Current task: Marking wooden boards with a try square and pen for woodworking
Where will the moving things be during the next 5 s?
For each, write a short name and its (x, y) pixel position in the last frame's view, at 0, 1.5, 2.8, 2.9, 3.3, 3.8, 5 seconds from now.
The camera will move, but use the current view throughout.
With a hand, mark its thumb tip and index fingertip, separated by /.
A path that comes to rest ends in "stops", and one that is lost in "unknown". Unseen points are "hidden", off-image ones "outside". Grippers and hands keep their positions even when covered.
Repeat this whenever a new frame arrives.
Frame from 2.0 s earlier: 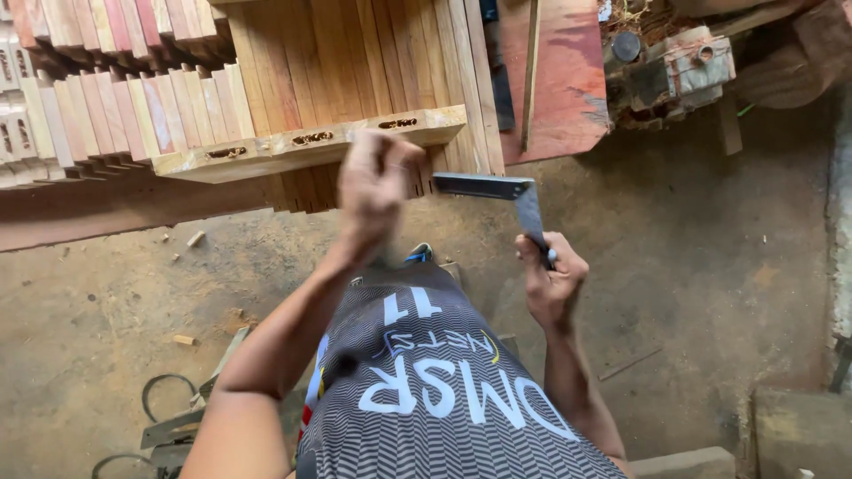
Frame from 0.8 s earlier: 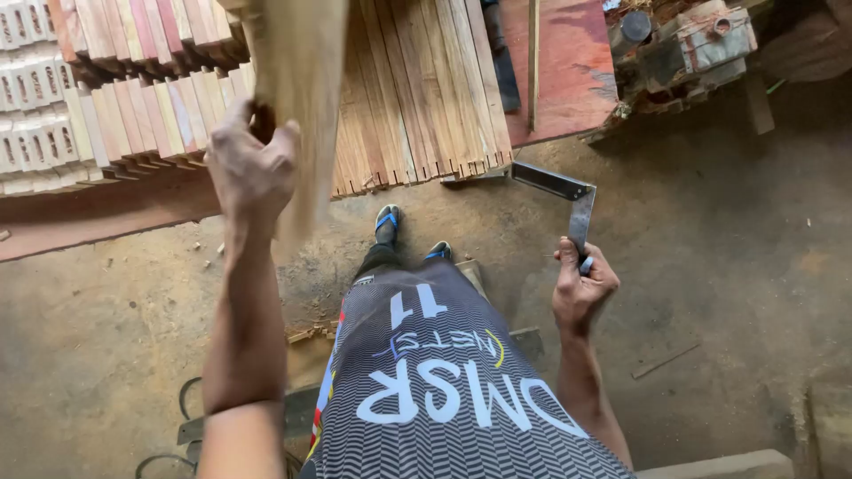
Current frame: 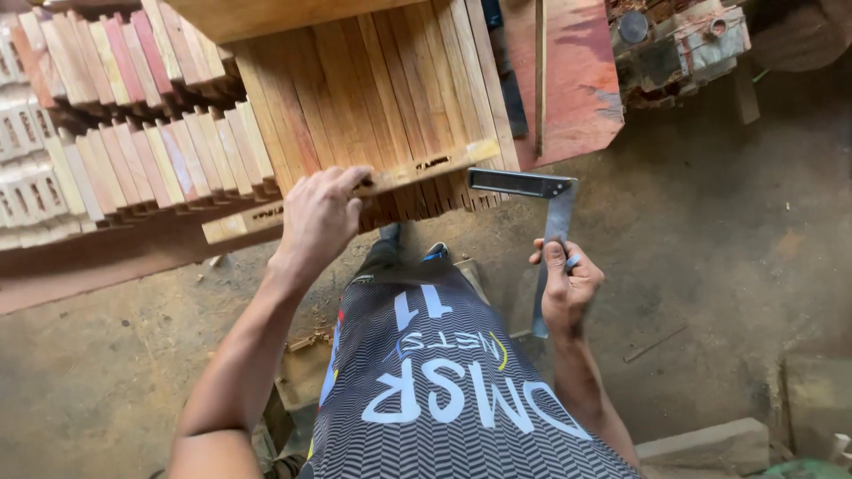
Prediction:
try square with black handle: (558, 221) (488, 118) stops
light blue pen: (571, 263) (558, 132) (529, 133) (530, 130) (529, 124) (531, 124) (541, 130)
mortised wooden board with darker face: (353, 190) (385, 83) (390, 87) (390, 88) (390, 87) (391, 90) (388, 96)
left hand: (358, 203)/(369, 174) (451, 112)/(449, 89) stops
right hand: (553, 239)/(536, 245) (564, 138)/(561, 138) (538, 141)/(530, 136) (538, 139)/(529, 133) (537, 133)/(528, 127) (537, 132)/(529, 127) (546, 132)/(535, 134)

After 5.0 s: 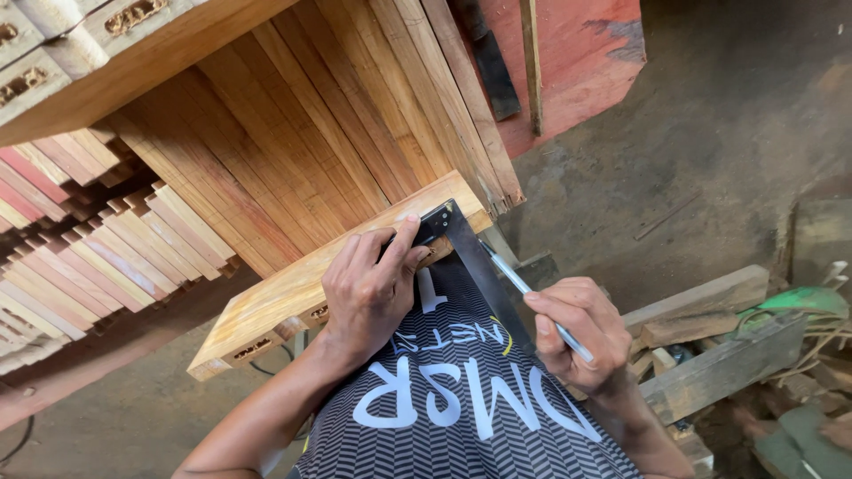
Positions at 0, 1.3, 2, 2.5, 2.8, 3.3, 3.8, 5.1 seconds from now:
try square with black handle: (474, 257) (554, 330) (678, 305) (616, 298) (566, 279) (495, 258) (435, 196) (443, 184)
light blue pen: (537, 302) (610, 437) (671, 335) (602, 328) (557, 308) (504, 288) (491, 260) (482, 201)
mortised wooden board with darker face: (335, 274) (321, 387) (334, 332) (346, 299) (341, 270) (329, 264) (335, 238) (343, 230)
left hand: (418, 243)/(414, 219) (478, 332)/(478, 317) (331, 316)/(339, 297) (348, 272)/(341, 242) (345, 242)/(328, 220) (446, 287)/(463, 260) (374, 169)/(380, 165) (401, 169)/(391, 142)
right hand: (543, 319)/(529, 299) (595, 409)/(586, 362) (639, 307)/(643, 299) (562, 302)/(573, 296) (521, 283)/(531, 279) (467, 264)/(474, 263) (468, 252)/(473, 253) (491, 221)/(485, 198)

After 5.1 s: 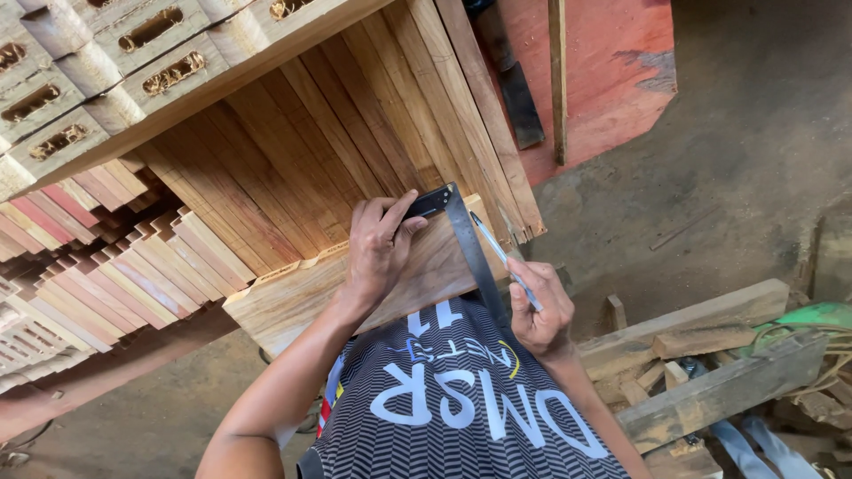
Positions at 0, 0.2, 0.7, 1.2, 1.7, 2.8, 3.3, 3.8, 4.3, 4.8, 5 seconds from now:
try square with black handle: (466, 234) (466, 233) (466, 233) (465, 232) (467, 232) (536, 298) (477, 264) (508, 291) (471, 186) (446, 209) (481, 167)
light blue pen: (506, 261) (506, 260) (504, 258) (504, 256) (504, 259) (534, 331) (535, 319) (537, 306) hidden hidden hidden
mortised wooden board with darker face: (366, 277) (366, 277) (366, 275) (365, 275) (363, 277) (347, 333) (375, 297) (365, 267) (271, 90) (287, 27) (237, 24)
left hand: (425, 218)/(416, 192) (426, 219)/(416, 193) (425, 217)/(416, 192) (426, 218)/(416, 193) (427, 217)/(417, 193) (483, 294)/(472, 262) (260, 311)/(216, 329) (225, 375)/(182, 388) (54, 308)/(40, 300) (58, 257)/(23, 255) (59, 235)/(56, 246)
right hand: (514, 282)/(509, 257) (516, 281)/(509, 256) (513, 280)/(506, 257) (511, 279)/(505, 257) (512, 280)/(503, 259) (503, 299)/(500, 299) (493, 277)/(465, 247) (498, 304)/(482, 293) (440, 182)/(425, 188) (415, 183)/(407, 178) (440, 139)/(416, 136)

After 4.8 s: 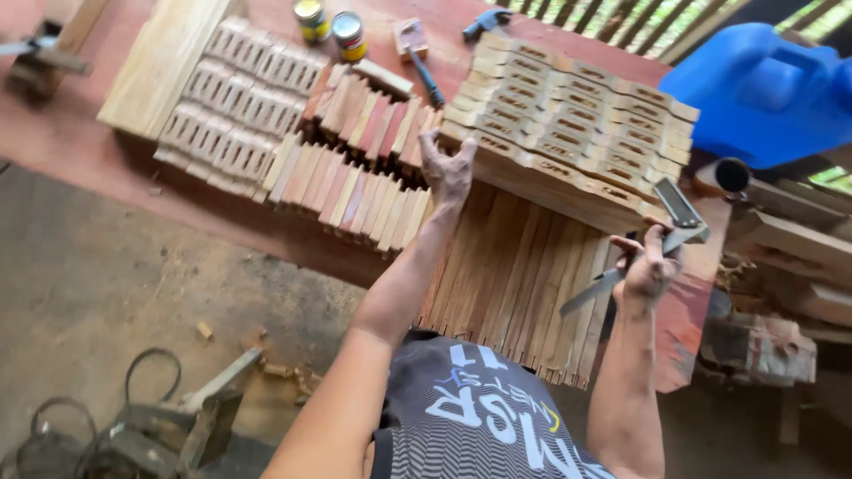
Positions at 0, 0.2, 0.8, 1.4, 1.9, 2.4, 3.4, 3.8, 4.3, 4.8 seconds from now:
try square with black handle: (659, 247) (677, 248) (603, 393) (396, 397) (231, 441) outside (35, 386) (5, 332) outside (22, 167)
light blue pen: hidden hidden (637, 408) (847, 451) (514, 388) (314, 321) hidden hidden hidden (298, 307)
mortised wooden board with darker face: (552, 184) (520, 167) stops
left hand: (469, 143)/(443, 131) (480, 139)/(440, 141) (589, 402)/(582, 398) (375, 442)/(377, 453) (263, 463)/(270, 476) outside (98, 385)/(93, 390) (57, 334)/(58, 338) outside (41, 230)/(49, 214)
right hand: (664, 226)/(655, 225) (676, 224)/(660, 221) (616, 411)/(613, 428) (847, 426)/outside (491, 380)/(487, 374) (294, 327)/(307, 322) (283, 318)/(295, 316) (263, 298)/(274, 301) (288, 298)/(289, 298) (285, 299)/(291, 302)

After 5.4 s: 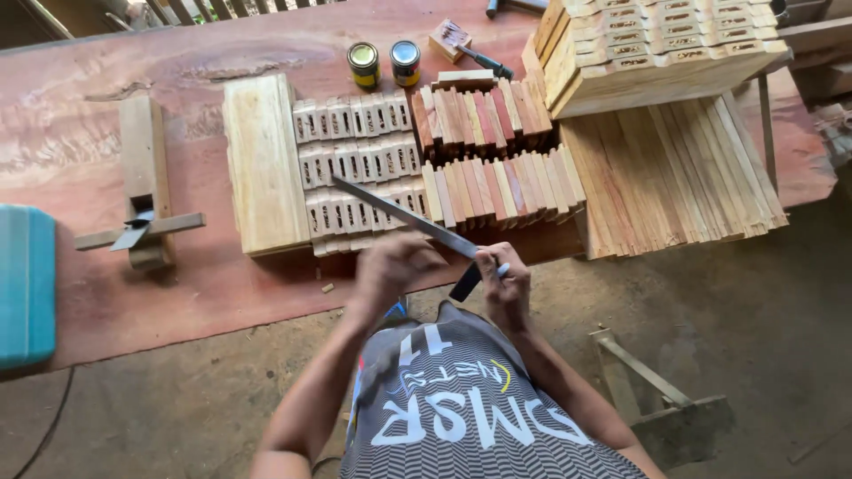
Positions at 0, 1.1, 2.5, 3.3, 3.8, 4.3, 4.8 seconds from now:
try square with black handle: (433, 232) (376, 187) (731, 273) outside (791, 161) (787, 136) (794, 141)
light blue pen: (501, 271) (422, 240) (721, 350) (837, 378) (793, 237) (791, 214) (806, 213)
pale mortised wooden board: (265, 164) (254, 153) (529, 180) (673, 194) (725, 181) (738, 183) (745, 180)
left hand: (423, 265)/(422, 249) (275, 165)/(222, 175) (497, 216)/(521, 172) (658, 213)/(661, 207) (754, 215)/(771, 156) (783, 207)/(820, 176) (785, 203)/(817, 174)
right hand: (482, 253)/(475, 257) (410, 218)/(408, 226) (750, 327)/(735, 335) outside (802, 207)/(786, 211) (784, 191)/(770, 202) (793, 188)/(782, 195)

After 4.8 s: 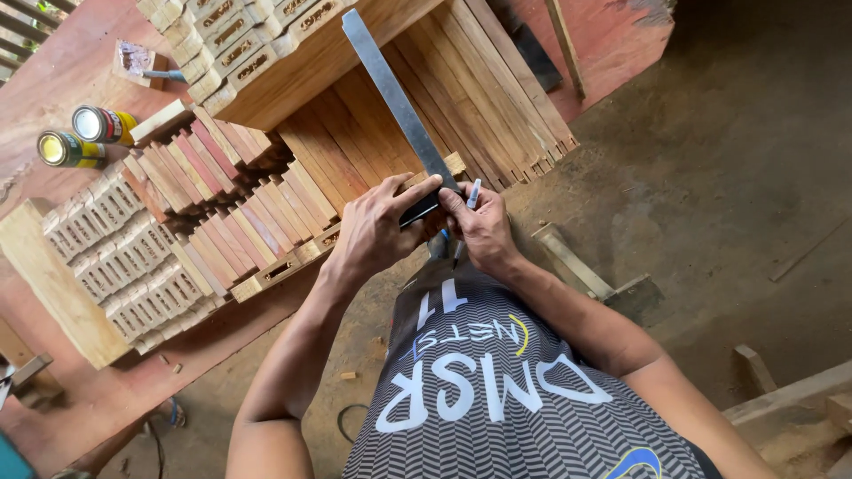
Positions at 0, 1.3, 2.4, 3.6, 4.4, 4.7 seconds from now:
try square with black handle: (415, 133) (417, 133) (410, 144) (408, 153) (671, 113) (668, 123)
light blue pen: (467, 213) (524, 185) (465, 209) (467, 220) (658, 216) (665, 222)
pale mortised wooden board: (346, 230) (350, 233) (332, 243) (339, 246) (385, 218) (383, 220)
left hand: (420, 225)/(440, 179) (423, 226)/(441, 180) (419, 227)/(433, 187) (420, 229)/(418, 177) (394, 231)/(397, 201) (381, 244)/(371, 211)
right hand: (441, 189)/(439, 197) (500, 178)/(491, 185) (464, 224)/(457, 207) (437, 193)/(442, 212) (658, 177)/(647, 184) (661, 184)/(650, 193)

